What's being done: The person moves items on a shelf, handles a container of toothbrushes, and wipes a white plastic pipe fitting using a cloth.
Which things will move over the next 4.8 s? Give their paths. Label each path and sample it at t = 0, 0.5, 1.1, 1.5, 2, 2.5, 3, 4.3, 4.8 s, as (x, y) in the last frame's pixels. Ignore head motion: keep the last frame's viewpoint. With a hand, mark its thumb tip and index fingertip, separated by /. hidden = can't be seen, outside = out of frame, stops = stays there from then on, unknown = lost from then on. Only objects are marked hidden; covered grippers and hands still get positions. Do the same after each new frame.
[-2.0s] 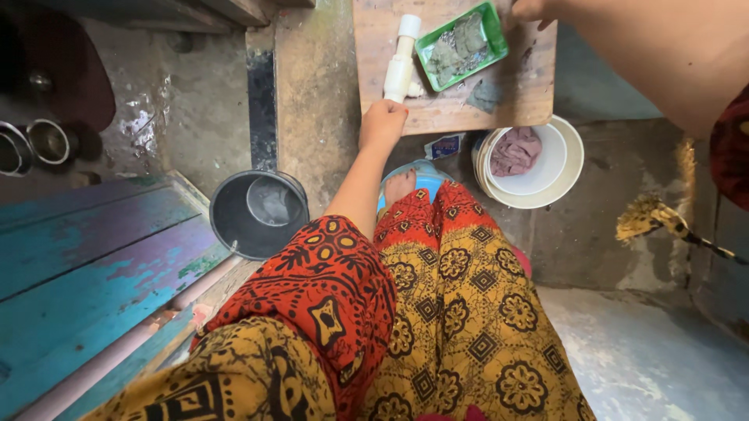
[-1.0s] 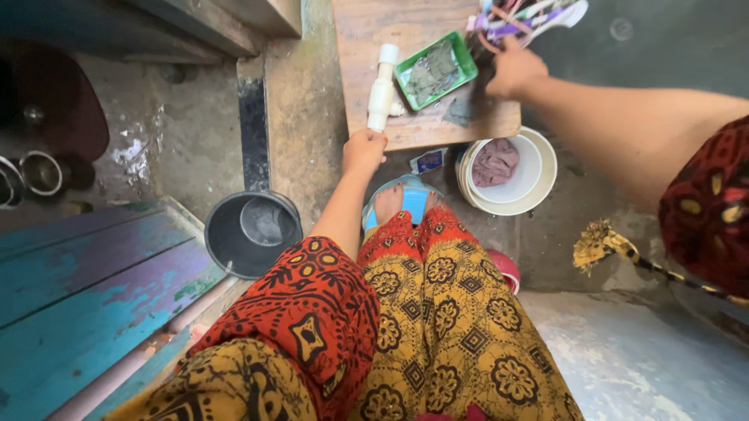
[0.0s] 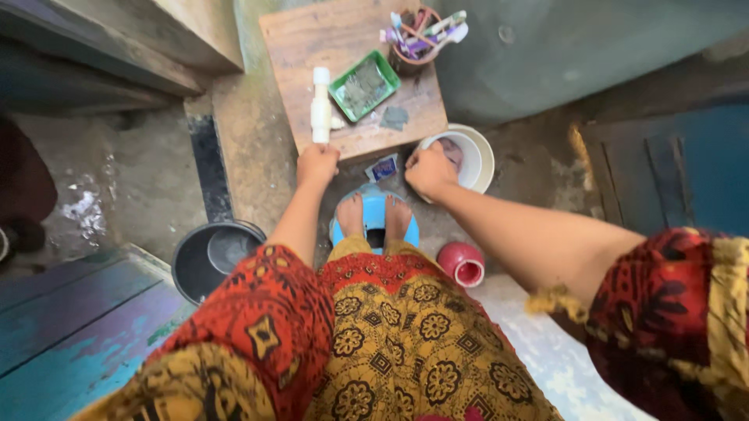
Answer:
green plastic tub: (364, 85) (364, 85) (363, 110) (500, 27) hidden hidden hidden hidden hidden
small blue-grey scouring pad: (394, 118) (394, 118) (401, 124) (482, 34) outside outside stops
left hand: (334, 150)/(332, 156) (358, 98)/(357, 111) (351, 138)/(347, 140) (369, 150)/(368, 161) (463, 97)/(453, 129) (491, 87)/(477, 123) (562, 80)/(538, 117) outside outside
right hand: (412, 172)/(409, 169) (417, 157)/(409, 142) (411, 132)/(420, 131) (451, 99)/(451, 102) (595, 90)/(587, 78) (666, 104)/(730, 60) (705, 112)/(719, 85) outside outside

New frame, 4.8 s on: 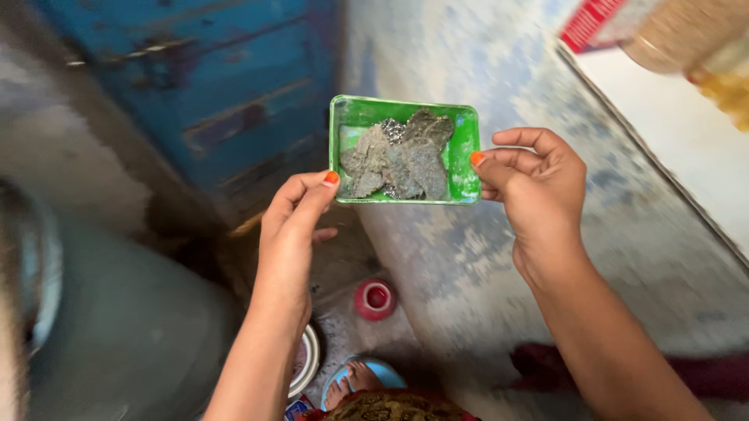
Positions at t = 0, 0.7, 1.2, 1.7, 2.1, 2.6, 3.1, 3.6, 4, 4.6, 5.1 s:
green plastic tub: (404, 151) (648, 166) (724, 111) (687, 81) (685, 67) (691, 62) (680, 63) (722, 63) outside outside outside
small blue-grey scouring pad: (418, 171) (418, 171) (418, 171) (418, 171) (418, 171) (418, 171) (709, 59) outside outside outside outside
dark grey-green scouring pad: (428, 130) (428, 130) (428, 130) (428, 130) (428, 130) (428, 130) (428, 130) (428, 130) (428, 130) outside outside
left hand: (325, 187)/(336, 185) (583, 193)/(557, 146) (675, 130)/(625, 69) (662, 125)/(622, 60) (661, 128)/(620, 53) (682, 127)/(623, 47) (661, 132)/(620, 41) (673, 120)/(709, 84) (720, 166)/(748, 140) (731, 184)/outside (728, 181)/outside
right hand: (479, 163)/(493, 142) outside outside (745, 117)/outside (741, 104)/outside outside (695, 75)/(716, 35) outside outside outside outside

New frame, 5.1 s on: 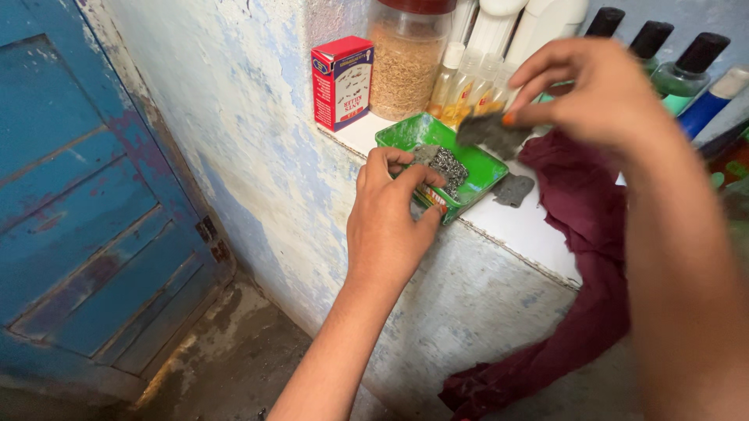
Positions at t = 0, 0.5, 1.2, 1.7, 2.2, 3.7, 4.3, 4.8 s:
dark grey-green scouring pad: (493, 134) (520, 207) stops
light grey-green scouring pad: (426, 154) (426, 154) (426, 161) (426, 158) (476, 125) (524, 194) (524, 194) (516, 194)
steel wool scrubber: (446, 171) (446, 171) (446, 171) (446, 171) (446, 171) (496, 87) (588, 138) (592, 144)
left hand: (433, 213)/(437, 185) (435, 208)/(417, 169) (428, 216)/(415, 168) (427, 216)/(414, 169) (422, 212)/(410, 169) (434, 216)/(417, 165) stops
right hand: (527, 122)/(521, 91) (556, 130)/(558, 108) (432, 146)/(414, 111) (439, 146)/(416, 115) (483, 95)/(475, 52) (541, 44)/(527, 26) (621, 91)/(639, 59) (529, 197)/(531, 161)

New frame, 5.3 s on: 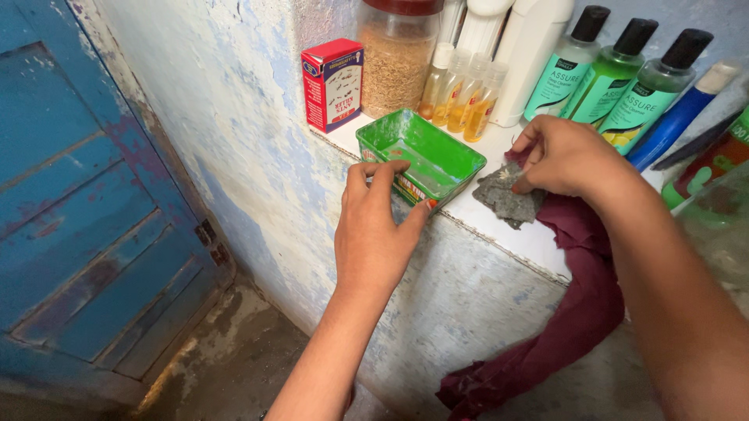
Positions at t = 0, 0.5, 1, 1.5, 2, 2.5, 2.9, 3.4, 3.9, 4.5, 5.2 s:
dark grey-green scouring pad: (509, 201) (508, 119) (428, 153) (428, 175) (435, 170) (430, 174) (432, 178) (447, 184) (439, 181) stops
light grey-green scouring pad: (508, 191) (508, 110) (428, 146) (427, 173) (433, 168) (429, 172) (429, 175) (444, 184) (437, 179) stops
left hand: (426, 207)/(403, 164) (426, 202)/(384, 144) (420, 205)/(397, 153) (422, 208)/(394, 159) (425, 210)/(399, 163) (425, 210)/(399, 162) (427, 211)/(401, 163) (427, 210)/(406, 167) (433, 202)/(413, 173) (435, 205)/(416, 179) (438, 203)/(419, 176)
right hand: (516, 193)/(520, 156) (528, 98)/(546, 52) (456, 134)/(480, 125) (449, 162)/(447, 139) (443, 149)/(451, 135) (449, 162)/(468, 147) (450, 181)/(420, 147) (436, 183)/(425, 150) (460, 166)/(442, 147) (444, 183)/(429, 154) (471, 176)/(442, 147)

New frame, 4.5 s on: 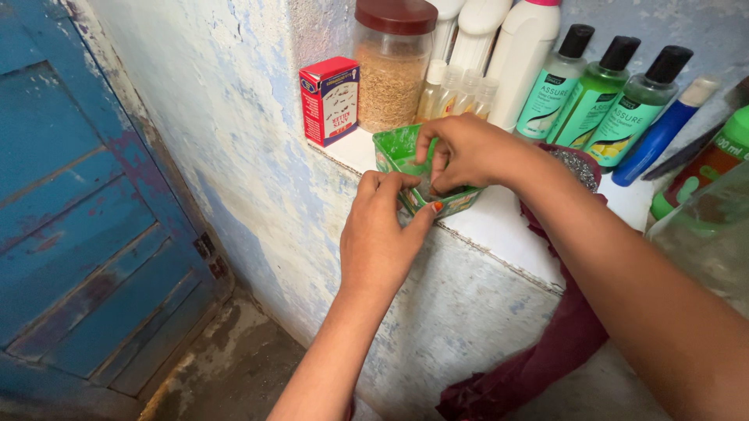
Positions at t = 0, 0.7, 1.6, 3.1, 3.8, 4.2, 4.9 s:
green plastic tub: (426, 172) (425, 170) (428, 169) (413, 161) (376, 142) (375, 149) (375, 149)
steel wool scrubber: (576, 170) (576, 170) (557, 165) (354, 133) stops
left hand: (431, 211)/(412, 186) (433, 209)/(415, 183) (428, 211)/(409, 182) (431, 205)/(421, 187) (396, 184)/(384, 164) (381, 189)/(347, 153) (255, 272)/(223, 249)
right hand: (440, 190)/(425, 162) (466, 183)/(437, 156) (577, 157)/(596, 147) (457, 165)/(467, 134) (416, 162)/(422, 134) (442, 134)/(450, 111) (305, 164)/(308, 163)

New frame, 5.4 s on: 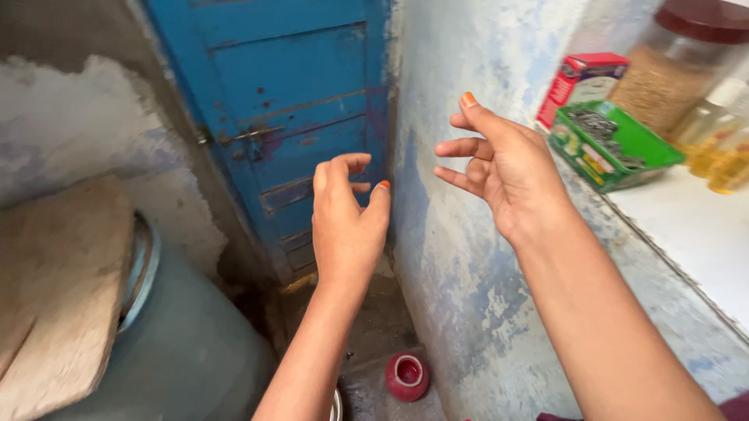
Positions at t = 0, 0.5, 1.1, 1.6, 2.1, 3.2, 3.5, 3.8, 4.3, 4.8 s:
left hand: (382, 186)/(365, 161) (194, 270)/(165, 248) outside outside outside outside outside outside outside outside
right hand: (461, 112)/(457, 124) (272, 178)/(285, 169) (60, 348)/(63, 337) outside outside outside outside outside outside (120, 410)/(125, 402)

